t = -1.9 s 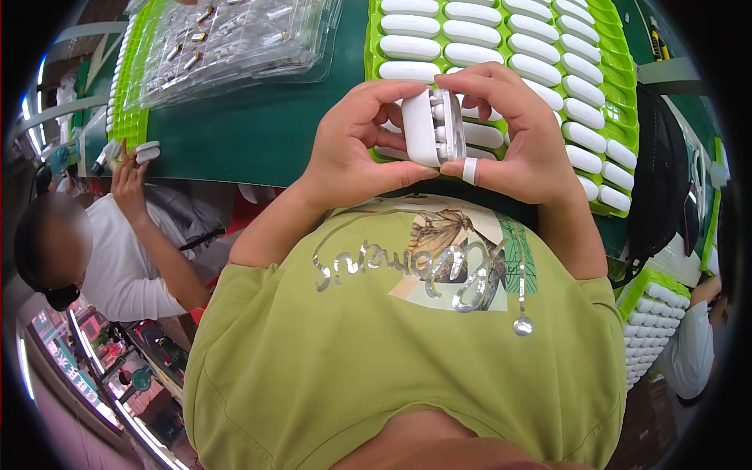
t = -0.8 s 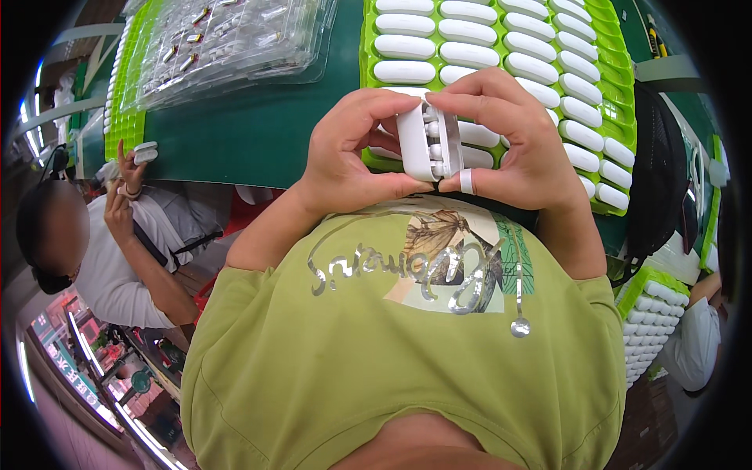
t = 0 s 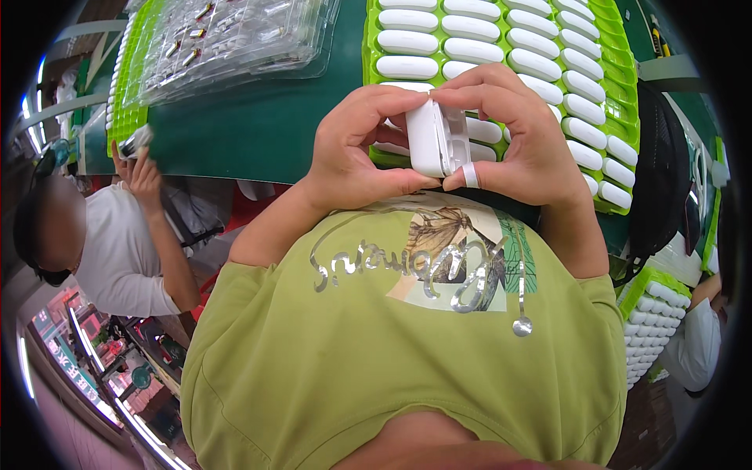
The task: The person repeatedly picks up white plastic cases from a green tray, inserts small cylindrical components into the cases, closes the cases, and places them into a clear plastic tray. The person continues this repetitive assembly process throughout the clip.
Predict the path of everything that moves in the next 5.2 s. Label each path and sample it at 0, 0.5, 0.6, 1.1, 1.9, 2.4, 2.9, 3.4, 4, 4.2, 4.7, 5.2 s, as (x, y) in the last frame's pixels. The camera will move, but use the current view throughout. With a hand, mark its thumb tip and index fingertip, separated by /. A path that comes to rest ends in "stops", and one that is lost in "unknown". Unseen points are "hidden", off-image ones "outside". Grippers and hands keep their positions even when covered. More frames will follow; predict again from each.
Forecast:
white earbud case: (428, 139) (423, 104) (422, 105) (427, 125) (381, 135) (331, 142) (310, 141) (248, 108) (269, 91) (318, 167) (342, 201) (335, 79)
white insert with battery: (444, 139) (440, 101) hidden hidden hidden hidden hidden (245, 97) (291, 110) (300, 104) (319, 92) (336, 82)
left hand: (427, 183)/(422, 98) (416, 148)/(417, 65) (415, 151)/(414, 70) (422, 171)/(417, 91) (387, 170)/(364, 107) (334, 160)/(304, 119) (307, 151)/(294, 132) (199, 109)/(217, 115) (261, 119)/(229, 120) (314, 192)/(230, 180) (334, 221)/(243, 214) (326, 93)/(303, 89)
right hand: (456, 172)/(442, 103) (442, 141)/(431, 65) (442, 143)/(430, 68) (443, 166)/(427, 86) (410, 158)/(389, 115) (354, 160)/(349, 125) (340, 145)/(323, 123) (274, 119)/(274, 72) (330, 105)/(300, 127) (362, 149)/(361, 165) (377, 172)/(389, 178) (362, 111)/(368, 76)

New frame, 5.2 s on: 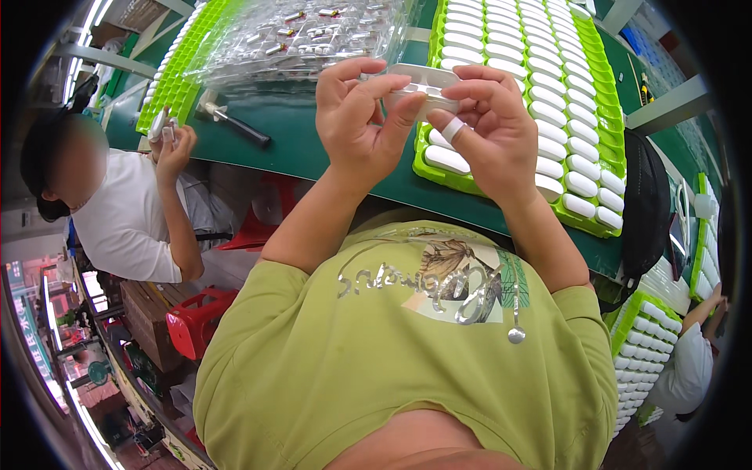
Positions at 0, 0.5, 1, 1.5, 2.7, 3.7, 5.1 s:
white earbud case: (423, 89) (426, 85) (435, 24) (446, 23) (452, 130) (457, 135) (618, 170)
left hand: (414, 97)/(396, 90) (414, 49)/(402, 80) outside/(414, 15) outside/(421, 25) (445, 145)/(430, 81) (440, 152)/(453, 104) (464, 141)/(469, 123)
right hand: (436, 118)/(446, 94) (432, 52)/(439, 73) outside/(454, 14) outside/(464, 21) (470, 121)/(460, 113) (470, 141)/(465, 105) (619, 165)/(618, 159)

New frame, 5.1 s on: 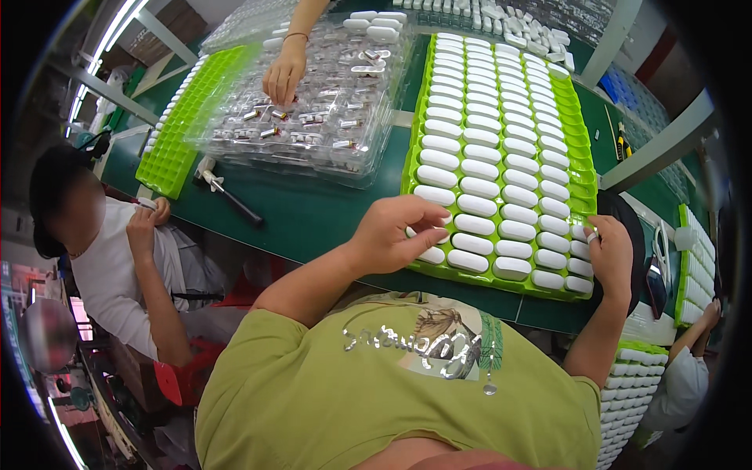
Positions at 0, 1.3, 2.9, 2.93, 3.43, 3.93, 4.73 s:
white earbud case: hidden hidden (403, 130) (403, 130) (412, 154) (442, 201) (448, 203)
white insert with battery: hidden hidden (380, 57) (378, 56) (454, 129) (469, 187) (499, 195)
left hand: (439, 233)/(444, 216) (383, 33)/(377, 25) (413, 158)/(378, 100) (413, 157)/(380, 100) (386, 157)/(425, 132) (415, 192)/(460, 190) (447, 232)/(452, 180)
right hand: (591, 230)/(591, 223) (487, 225)/(486, 224) (378, 65)/(391, 57) (378, 65)/(390, 55) (461, 145)/(464, 133) (467, 217)/(477, 172) (489, 225)/(502, 165)

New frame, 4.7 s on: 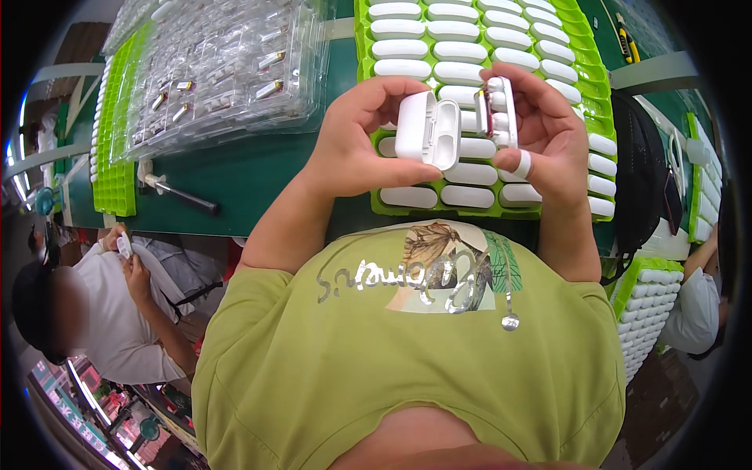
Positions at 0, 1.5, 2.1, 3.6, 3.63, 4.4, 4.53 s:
white earbud case: (425, 130) (442, 142) (446, 146) (456, 174) (464, 177) (586, 39) hidden
white insert with battery: (498, 113) (462, 141) (461, 147) hidden hidden hidden hidden
left hand: (433, 173)/(425, 97) (444, 185)/(442, 106) (448, 188)/(449, 111) (480, 179)/(447, 153) (479, 167)/(446, 151) unknown
right hand: (489, 158)/(495, 68) (463, 179)/(462, 103) (463, 183)/(460, 113) (474, 187)/(493, 157) (470, 189)/(490, 159) unknown

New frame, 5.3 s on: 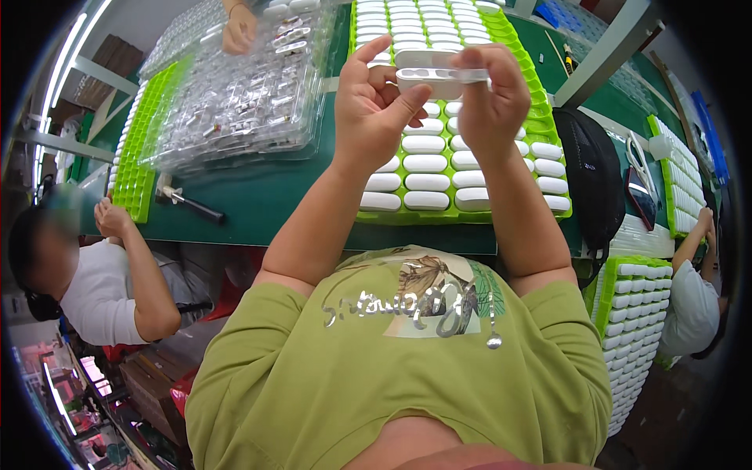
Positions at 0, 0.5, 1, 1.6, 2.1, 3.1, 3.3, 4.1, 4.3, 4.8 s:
white earbud case: (432, 75) (430, 124) (429, 126) (430, 131) (431, 135) (428, 133) (440, 151) (357, 96) (364, 99) (375, 104)
white insert with battery: (430, 74) (430, 134) (428, 138) (425, 141) (428, 146) (438, 158) (439, 161) hidden hidden hidden
white earbud case: (389, 101) (389, 101) (389, 101) (389, 101) (389, 101) (389, 101) (389, 101) (405, 102) (495, 75) (546, 141)
left hand: (429, 91)/(388, 43) (420, 133)/(408, 91) (416, 130)/(411, 99) (424, 152)/(415, 106) (425, 158)/(415, 110) (422, 152)/(411, 109) (430, 172)/(423, 114) (347, 105)/(350, 89) (352, 110)/(355, 93) (362, 113)/(363, 95)
right hand: (458, 52)/(465, 67) (440, 133)/(437, 114) (448, 136)/(438, 123) (448, 144)/(438, 132) (450, 149)/(441, 133) (453, 132)/(440, 124) (455, 135)/(441, 133) (429, 101)/(406, 88) (508, 82)/(503, 75) (553, 126)/(558, 129)

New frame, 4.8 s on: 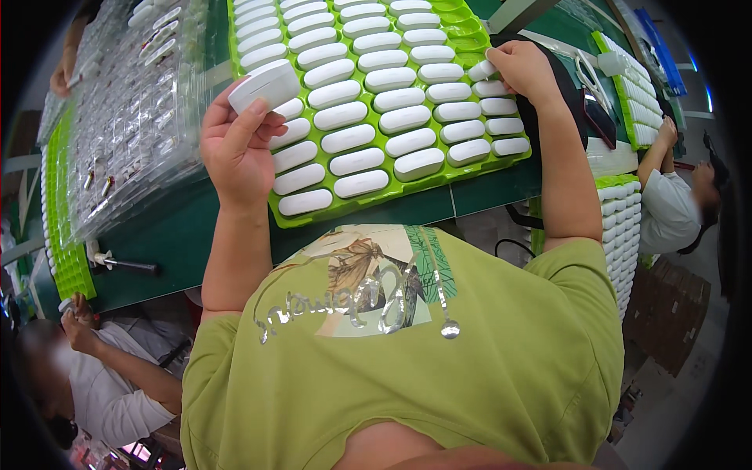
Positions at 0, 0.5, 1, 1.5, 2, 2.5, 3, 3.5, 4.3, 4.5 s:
white earbud case: (264, 89) (262, 91) (269, 90) (345, 115) (471, 52) stops
white insert with battery: hidden hidden hidden hidden hidden (131, 55) (154, 43) (220, 36) (313, 116) (323, 98)
left hand: (252, 105)/(249, 81) (253, 106)/(249, 82) (261, 105)/(252, 82) (335, 140)/(306, 85) (322, 127)/(315, 101) (246, 71)/(241, 60) (160, 42)/(149, 51) (214, 55)/(213, 37) (287, 93)/(323, 82) (310, 80)/(335, 70)
right hand: (488, 52)/(492, 54) (478, 67)/(476, 59) (494, 70)/(491, 65) (366, 117)/(354, 93) (494, 54)/(475, 39) (427, 83)/(419, 66) (375, 125)/(372, 114) (347, 109)/(338, 89) (328, 156)/(319, 71) (340, 146)/(335, 64)

